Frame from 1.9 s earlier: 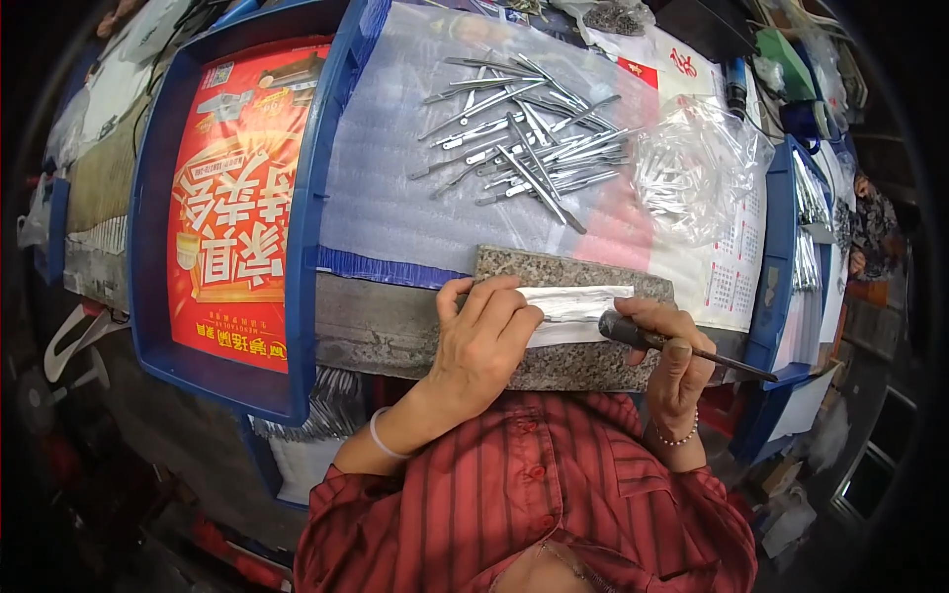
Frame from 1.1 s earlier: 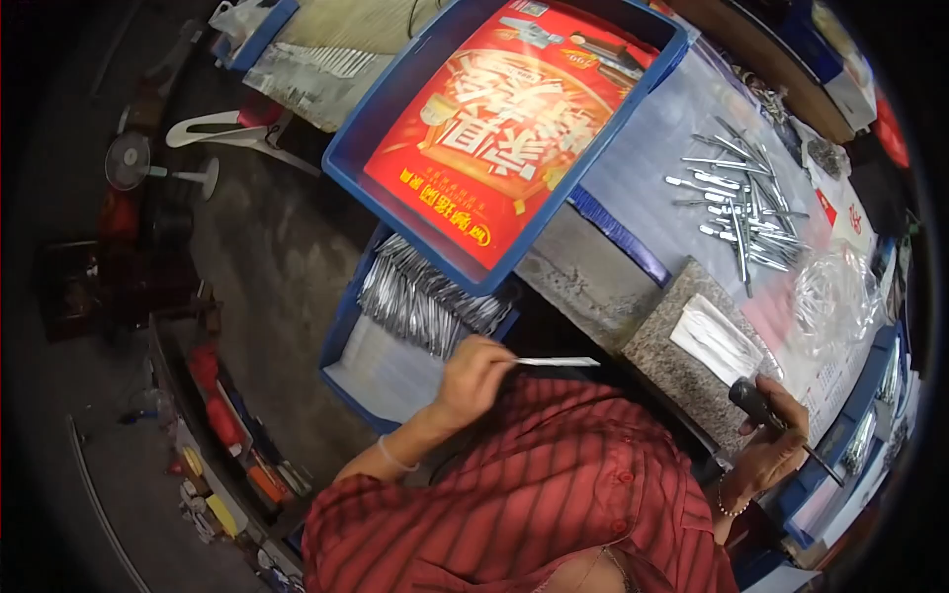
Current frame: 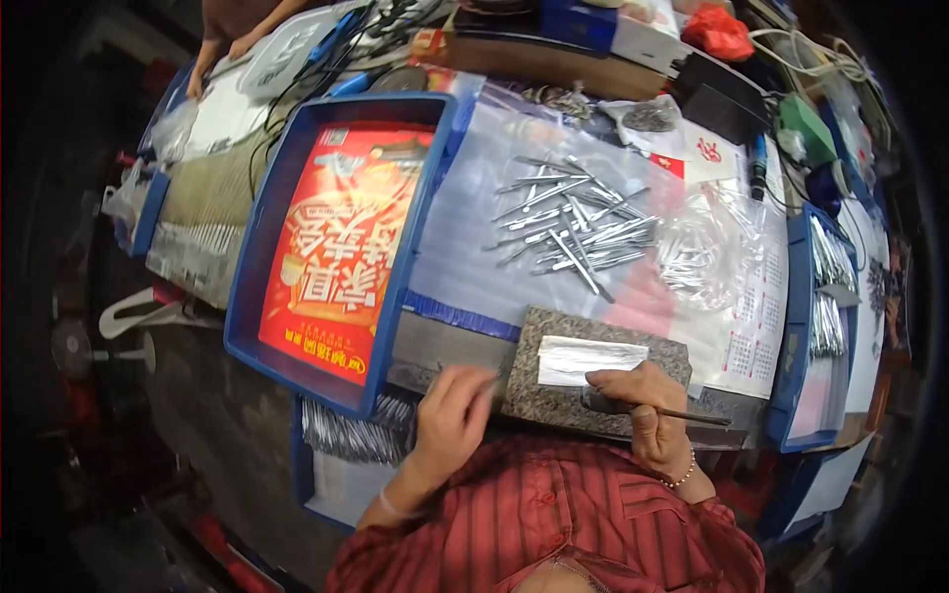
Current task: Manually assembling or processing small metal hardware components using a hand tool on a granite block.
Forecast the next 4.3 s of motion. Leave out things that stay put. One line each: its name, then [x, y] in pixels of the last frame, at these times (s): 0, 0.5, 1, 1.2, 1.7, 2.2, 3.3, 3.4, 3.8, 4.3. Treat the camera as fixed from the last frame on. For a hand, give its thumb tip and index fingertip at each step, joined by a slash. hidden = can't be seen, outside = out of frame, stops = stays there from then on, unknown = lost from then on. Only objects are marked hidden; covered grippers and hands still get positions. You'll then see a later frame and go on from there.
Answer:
black-handled screwdriver: [649, 409] [677, 400] [670, 353] [675, 363] [689, 279] [720, 281] [647, 414] [646, 416] [608, 436] [640, 445]
left hand: [483, 390]/[485, 373] [497, 266]/[488, 262] [562, 397]/[561, 390] [568, 387]/[572, 373] [542, 365]/[550, 356] [552, 371]/[560, 367] [577, 345]/[591, 342] [578, 348]/[591, 344] [571, 359]/[580, 356] [558, 400]/[560, 392]
right hand: [634, 411]/[606, 392] [662, 395]/[638, 391] [626, 383]/[622, 369] [628, 392]/[630, 391] [681, 290]/[681, 278] [683, 289]/[687, 281] [622, 416]/[619, 381] [622, 417]/[620, 383] [599, 423]/[598, 393] [617, 421]/[627, 405]

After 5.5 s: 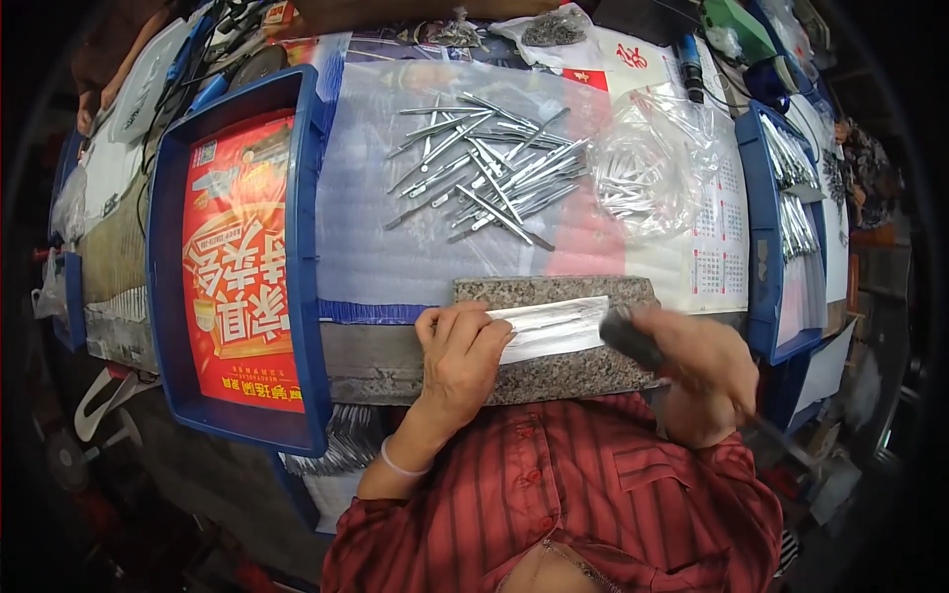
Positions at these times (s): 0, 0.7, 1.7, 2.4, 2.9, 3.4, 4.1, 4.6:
black-handled screwdriver: [694, 377] [552, 372] [627, 332] [641, 320] [597, 352] [569, 382] [580, 376] [674, 250]
slim metal tweezers: [549, 323] hidden [529, 327] [526, 330] [497, 364] [409, 441] hidden hidden
left hand: [502, 339]/[505, 326] [482, 350]/[489, 331] [481, 339]/[482, 333] [473, 348]/[475, 343] [452, 382]/[451, 380] [385, 466]/[379, 465] [354, 469]/[353, 469] [448, 411]/[428, 391]
right hand: [662, 365]/[644, 335] [500, 368]/[518, 351] [595, 322]/[587, 314] [619, 326]/[593, 329] [576, 363]/[550, 369] [549, 379]/[528, 389] [553, 383]/[540, 385] [650, 269]/[650, 253]

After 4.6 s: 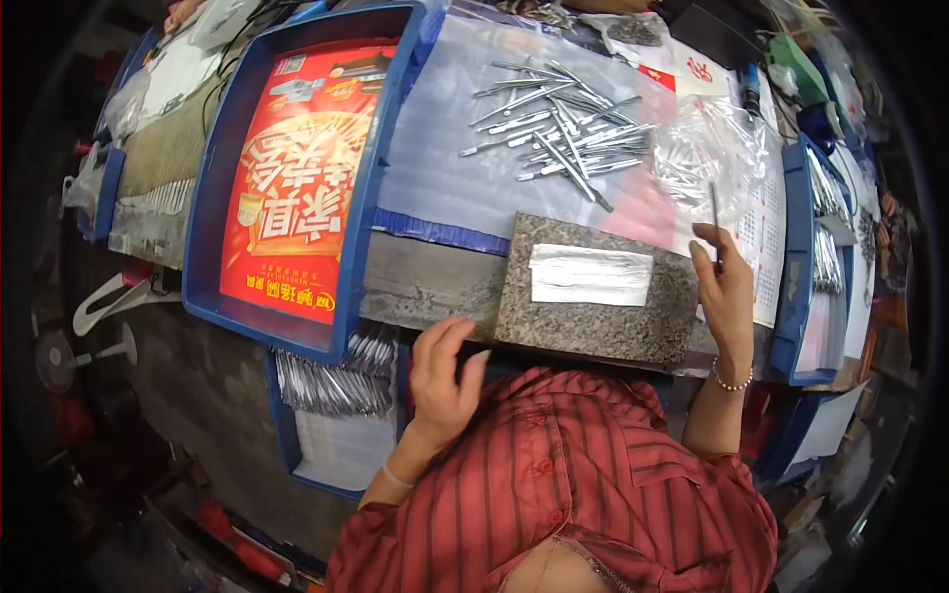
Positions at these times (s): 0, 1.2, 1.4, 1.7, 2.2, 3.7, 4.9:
black-handled screwdriver: [716, 237] [714, 265] [697, 268] [699, 285] [697, 327] [666, 162] [694, 322]
slim metal tweezers: hidden hidden hidden hidden hidden [555, 311] [618, 302]
left hand: [475, 354]/[463, 324] [355, 404]/[356, 398] [347, 418]/[348, 412] [409, 365]/[410, 352] [470, 170]/[462, 164] [527, 300]/[528, 295] [575, 252]/[591, 249]
right hand: [694, 250]/[694, 238] [690, 268]/[679, 264] [669, 280]/[661, 278] [669, 292]/[663, 289] [671, 331]/[669, 322] [668, 178]/[671, 171] [656, 317]/[646, 290]

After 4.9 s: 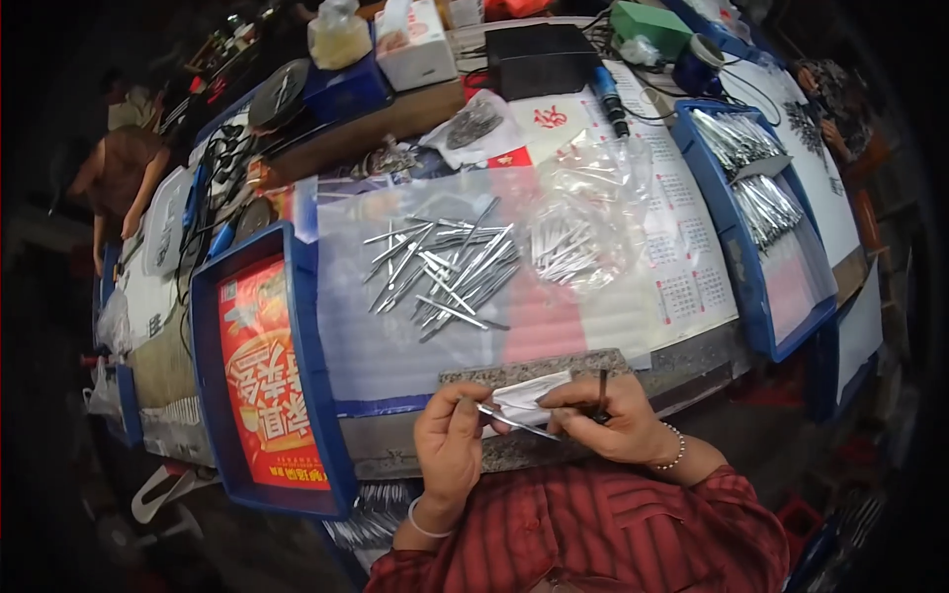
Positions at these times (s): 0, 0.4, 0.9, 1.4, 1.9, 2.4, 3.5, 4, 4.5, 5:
black-handled screwdriver: [602, 403] [594, 430] [571, 458] [573, 492] [594, 422] [636, 462] [534, 413] [523, 403] [538, 440] [574, 409]
slim metal tweezers: [517, 423] [522, 426] [513, 431] [522, 458] [518, 402] [523, 401] [490, 408] [484, 408] [487, 409] [502, 402]
left hand: [463, 401]/[481, 388] [474, 406]/[495, 392] [473, 414]/[493, 401] [500, 460]/[499, 451] [485, 415]/[483, 409] [487, 417]/[486, 410] [467, 421]/[464, 411] stops
right hand: [561, 417]/[542, 399] [557, 434]/[540, 415] [547, 453]/[531, 437] [559, 465]/[546, 458] [576, 435]/[559, 404] [566, 445]/[558, 410] [502, 427]/[502, 412] [485, 414]/[484, 400] [491, 447]/[479, 415] [547, 408]/[533, 390]

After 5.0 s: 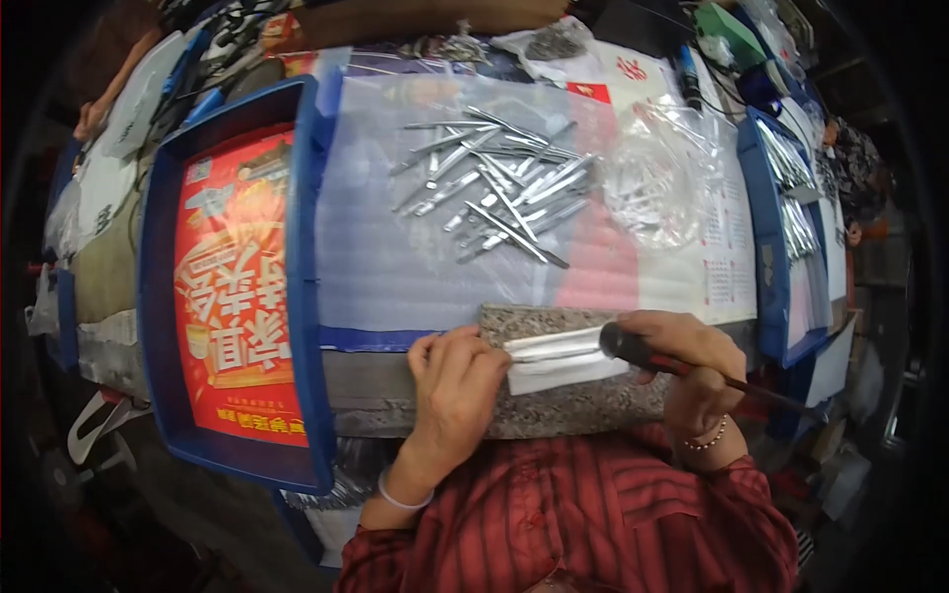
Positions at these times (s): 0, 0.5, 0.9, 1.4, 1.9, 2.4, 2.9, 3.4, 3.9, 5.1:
black-handled screwdriver: [697, 374] [688, 351] [633, 356] [617, 387] [547, 429] [523, 453] [551, 447] [641, 398] [602, 389] [651, 318]
slim metal tweezers: [552, 356] [545, 374] [539, 404] [514, 426] [402, 468] hidden hidden hidden hidden hidden
left hand: [500, 369]/[505, 358] [481, 385]/[483, 381] [474, 424]/[469, 424] [465, 445]/[459, 442] [394, 496]/[394, 492] [355, 492]/[349, 489] [432, 449]/[431, 435] [434, 131]/[428, 113] [440, 168]/[437, 163] [615, 420]/[634, 390]
right hand: [673, 369]/[638, 346] [668, 340]/[638, 338] [603, 374]/[580, 375] [566, 415]/[559, 404] [513, 448]/[506, 431] [503, 468]/[491, 453] [536, 470]/[524, 449] [622, 417]/[616, 400] [595, 410]/[592, 390] [631, 344]/[622, 357]

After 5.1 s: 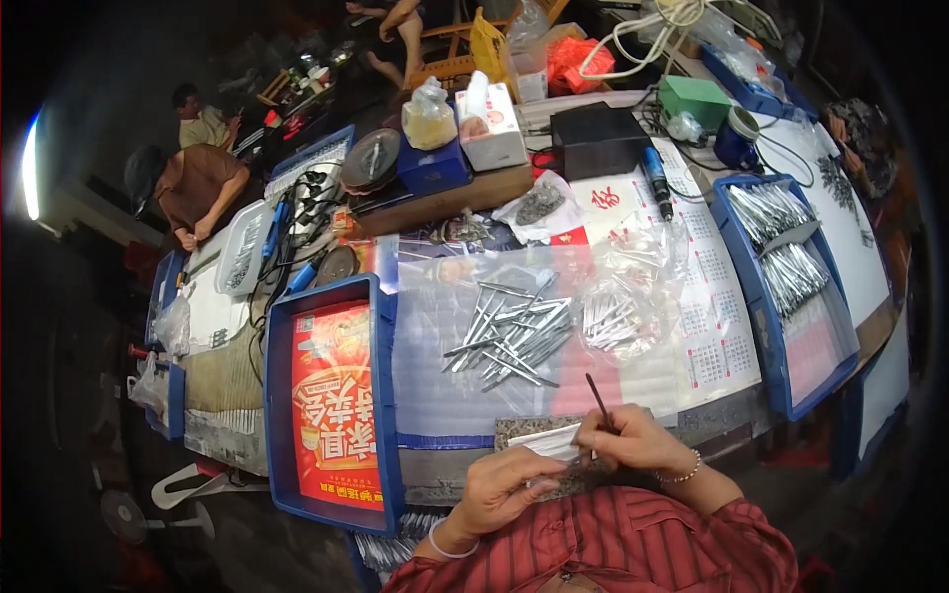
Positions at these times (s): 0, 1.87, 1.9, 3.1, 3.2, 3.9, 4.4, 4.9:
black-handled screwdriver: [603, 412] [621, 428] [617, 436] hidden hidden [642, 450] [596, 438] [573, 450]
slim metal tweezers: [571, 463] [559, 458] [559, 461] hidden hidden [555, 444] [554, 443] [543, 444]
left hand: [555, 482]/[561, 462] [528, 435]/[545, 424] [529, 434]/[546, 424] [499, 448]/[502, 440] [512, 458]/[515, 448] [521, 453]/[518, 449] [529, 449]/[527, 444] [527, 454]/[526, 447]
right hand: [585, 433]/[584, 442] [589, 448]/[582, 433] [585, 453]/[577, 437] [546, 469]/[558, 466] [553, 476]/[564, 469] [625, 453]/[610, 437] [570, 443]/[574, 434] [546, 460]/[551, 448]

